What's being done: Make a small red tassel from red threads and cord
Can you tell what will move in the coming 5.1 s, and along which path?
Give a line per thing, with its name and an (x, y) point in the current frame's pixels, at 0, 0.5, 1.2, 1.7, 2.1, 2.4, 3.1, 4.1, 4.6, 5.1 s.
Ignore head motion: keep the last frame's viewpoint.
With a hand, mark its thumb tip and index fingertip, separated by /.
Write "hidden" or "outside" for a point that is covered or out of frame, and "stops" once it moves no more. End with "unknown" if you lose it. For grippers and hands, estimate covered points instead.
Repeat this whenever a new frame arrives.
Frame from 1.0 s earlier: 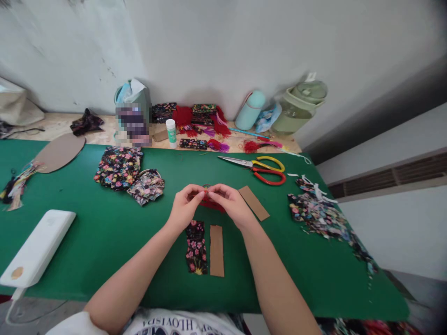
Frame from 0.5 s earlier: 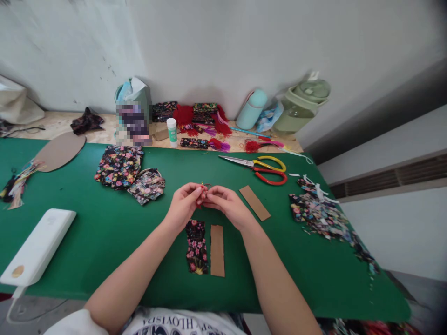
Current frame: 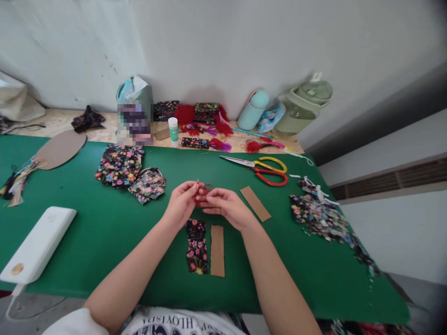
red thread tassel with cord: (203, 195) (201, 195) (202, 194) (202, 196) (205, 197) (205, 197) (209, 200) stops
left hand: (201, 185)/(201, 186) (201, 185)/(200, 186) (201, 184)/(200, 185) (198, 181)/(196, 184) (199, 183)/(196, 186) (205, 187)/(203, 188) (212, 192)/(209, 192) (211, 196)/(206, 184) (213, 191)/(207, 195) (211, 190)/(204, 196)
right hand: (206, 197)/(208, 198) (204, 202)/(206, 199) (202, 202)/(203, 202) (206, 194)/(206, 198) (209, 189)/(209, 192) (203, 194)/(205, 197) (209, 191)/(207, 191) (209, 192)/(207, 195) (211, 190)/(210, 193) (211, 189)/(209, 187)

